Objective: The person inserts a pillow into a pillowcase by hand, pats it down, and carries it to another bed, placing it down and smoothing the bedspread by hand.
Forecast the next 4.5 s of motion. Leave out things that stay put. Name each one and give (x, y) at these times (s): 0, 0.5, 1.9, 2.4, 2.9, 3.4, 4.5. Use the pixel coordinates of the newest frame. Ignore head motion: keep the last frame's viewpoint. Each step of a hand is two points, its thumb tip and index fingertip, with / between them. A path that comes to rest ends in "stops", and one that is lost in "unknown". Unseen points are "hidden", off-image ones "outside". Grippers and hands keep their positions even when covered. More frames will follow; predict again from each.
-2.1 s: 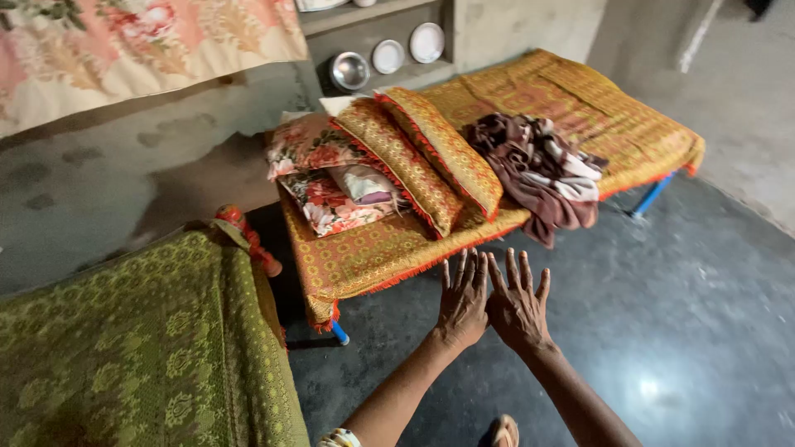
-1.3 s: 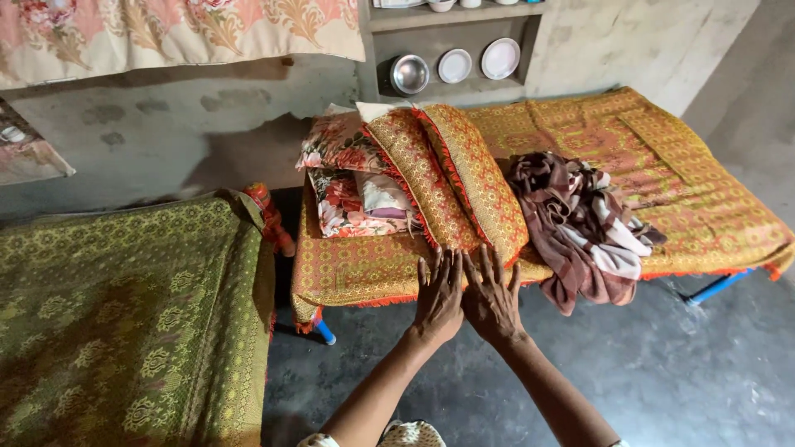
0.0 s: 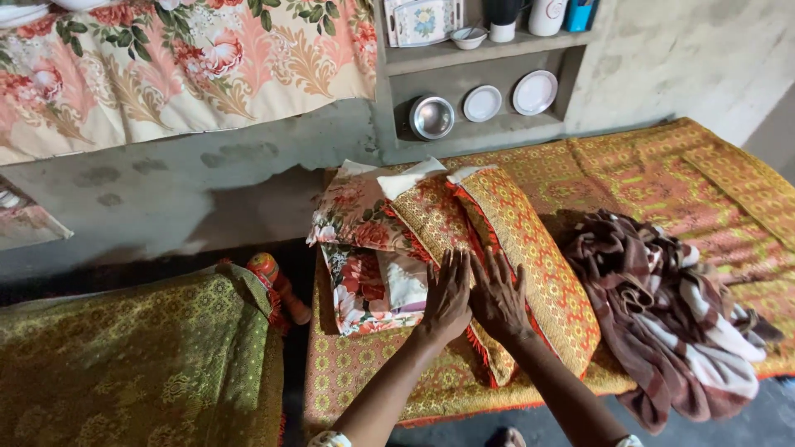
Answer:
red and gold patterned pillow with fringe: (528, 261) (528, 261) (521, 269) (512, 287) (518, 285) (545, 158) (471, 211)
left hand: (461, 302)/(463, 252) (481, 254)/(471, 210) (467, 197)/(447, 189) (488, 235)/(480, 215) (477, 258)/(474, 234) (493, 94)/(512, 57) (436, 240)/(448, 214)
right hand: (472, 294)/(476, 253) (482, 243)/(484, 210) (483, 229)/(480, 221) (498, 225)/(496, 219) (538, 182)/(539, 198) (665, 0)/(652, 23) (455, 234)/(463, 221)

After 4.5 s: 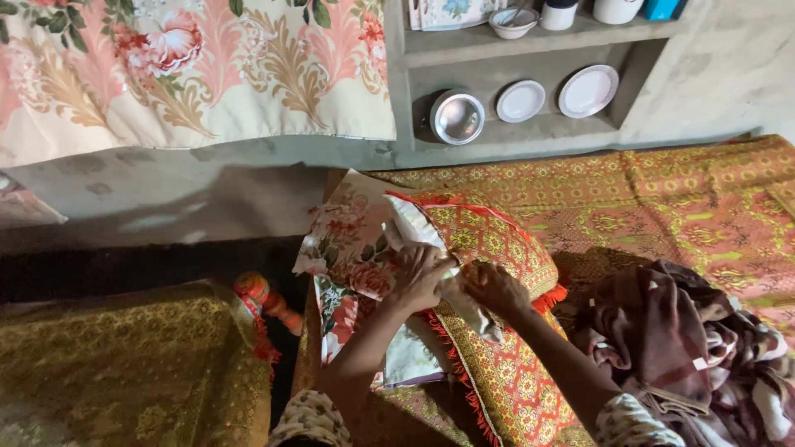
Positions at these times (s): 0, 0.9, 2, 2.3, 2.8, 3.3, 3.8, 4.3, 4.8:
left hand: (436, 294)/(454, 264) (468, 307)/(469, 259) (464, 264)/(454, 262) (470, 285)/(460, 279) (468, 292)/(471, 290) (475, 296)/(478, 289) (480, 287)/(488, 300) (475, 288)/(477, 292) (486, 287)/(488, 292)
right hand: (461, 290)/(473, 271) (464, 257)/(460, 243) (475, 301)/(469, 288) (476, 327)/(469, 310) (484, 317)/(481, 302) (484, 312)/(487, 305) (479, 320)/(483, 303) (474, 314)/(486, 300) (475, 274)/(481, 265)

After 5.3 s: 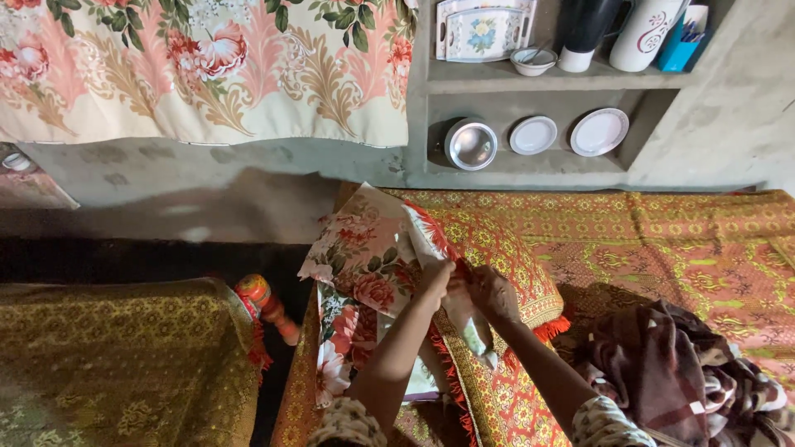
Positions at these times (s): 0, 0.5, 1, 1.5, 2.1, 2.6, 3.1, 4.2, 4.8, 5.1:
red and gold patterned pillow with fringe: (491, 271) (488, 270) (495, 262) (498, 268) (503, 266) (498, 259) (487, 247) (463, 293) (452, 286) (457, 288)
left hand: (454, 270)/(460, 268) (458, 272)/(458, 281) (448, 226)/(447, 232) (430, 216)/(427, 215) (437, 225)/(429, 217) (470, 327)/(493, 296) (518, 270)/(517, 255) (365, 200)/(357, 196) (353, 206)/(366, 208) (363, 226)/(373, 233)
right hand: (472, 276)/(476, 276) (461, 297)/(463, 284) (467, 293)/(476, 274) (464, 296)/(463, 276) (458, 319)/(479, 278) (499, 322)/(496, 300) (525, 301)/(553, 267) (443, 246)/(457, 217) (362, 238)/(362, 206) (421, 239)/(436, 219)

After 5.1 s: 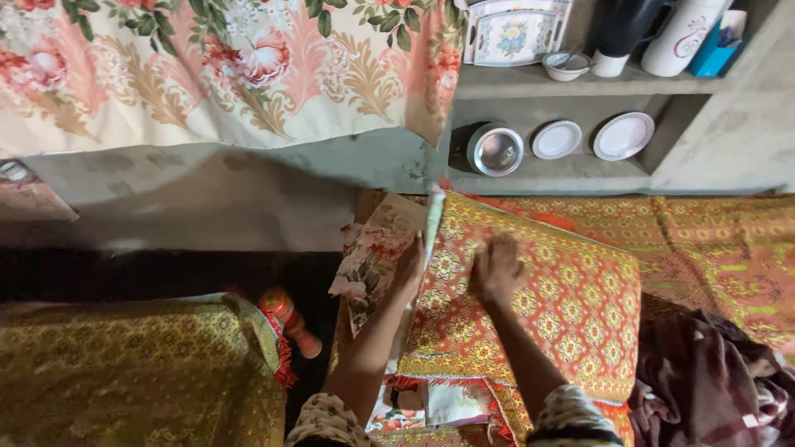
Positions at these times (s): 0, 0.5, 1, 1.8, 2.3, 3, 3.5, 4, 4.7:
red and gold patterned pillow with fringe: (522, 302) (529, 293) (518, 293) (511, 294) (508, 295) (500, 300) (498, 300) (505, 299) (528, 289)
left hand: (416, 234)/(423, 241) (465, 238)/(444, 212) (458, 253)/(447, 229) (571, 286)/(559, 261) (501, 277)/(488, 246) (489, 287)/(481, 258) (494, 283)/(487, 256) (497, 285)/(488, 257) (560, 272)/(546, 240)
right hand: (480, 249)/(499, 229) (462, 282)/(449, 260) (591, 314)/(615, 309) (534, 304)/(540, 287) (540, 302)/(552, 281) (558, 305)/(576, 296) (597, 263)/(625, 253) (568, 248)/(593, 241) (558, 229)/(556, 222)

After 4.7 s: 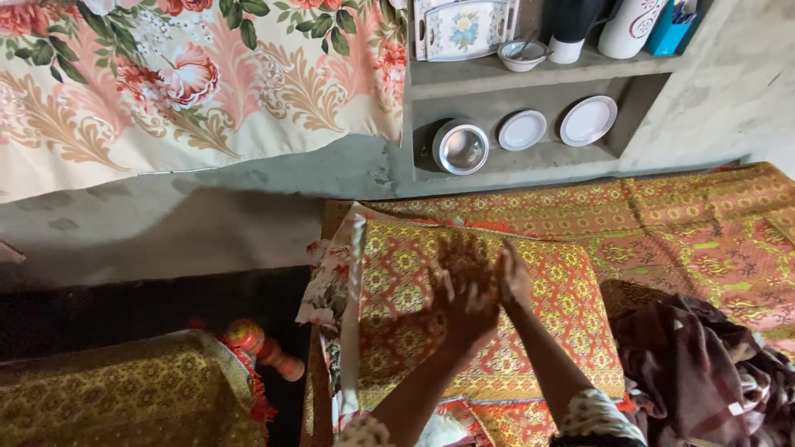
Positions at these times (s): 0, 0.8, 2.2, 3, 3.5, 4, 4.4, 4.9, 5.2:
red and gold patterned pillow with fringe: (478, 317) (480, 315) (526, 271) (500, 342) (502, 359) (501, 355) (483, 352) (468, 346) (469, 350)
left hand: (508, 298)/(491, 264) (394, 297)/(373, 273) (478, 245)/(480, 240) (393, 246)/(384, 233) (501, 305)/(493, 274) (349, 278)/(338, 268) (453, 311)/(435, 281) (446, 317)/(423, 284) (445, 317)/(422, 285)
right hand: (503, 250)/(504, 238) (493, 331)/(502, 300) (577, 282)/(581, 285) (524, 268)/(521, 259) (503, 285)/(497, 274) (515, 275)/(510, 272) (494, 294)/(496, 266) (557, 291)/(598, 268) (500, 300)/(524, 267)

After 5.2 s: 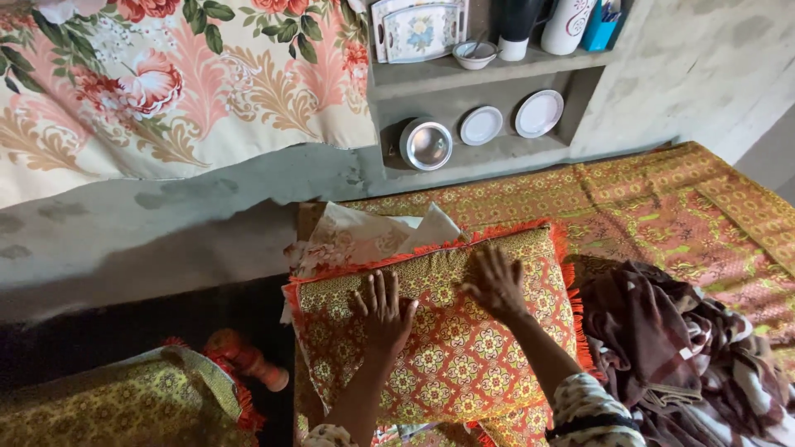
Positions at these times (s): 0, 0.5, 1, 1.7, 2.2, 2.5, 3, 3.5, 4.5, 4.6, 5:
red and gold patterned pillow with fringe: (441, 329) (449, 335) (454, 329) (439, 341) (423, 276) (428, 275) (439, 279) (445, 280) (440, 268) (439, 272) (443, 267)
left hand: (416, 301)/(392, 273) (418, 300)/(393, 274) (429, 308)/(416, 279) (361, 281)/(354, 282) (407, 217)/(398, 193) (437, 273)/(427, 248) (338, 282)/(323, 274) (327, 280)/(327, 293) (439, 298)/(433, 270) (418, 292)/(410, 264) (411, 276)/(404, 252)
right hand: (466, 280)/(485, 248) (453, 292)/(467, 256) (439, 301)/(440, 271) (463, 259)/(459, 255) (459, 214)/(466, 197) (450, 266)/(454, 243) (422, 272)/(434, 254) (414, 262)/(431, 237) (475, 292)/(478, 266) (484, 291)/(500, 267) (434, 289)/(450, 261)

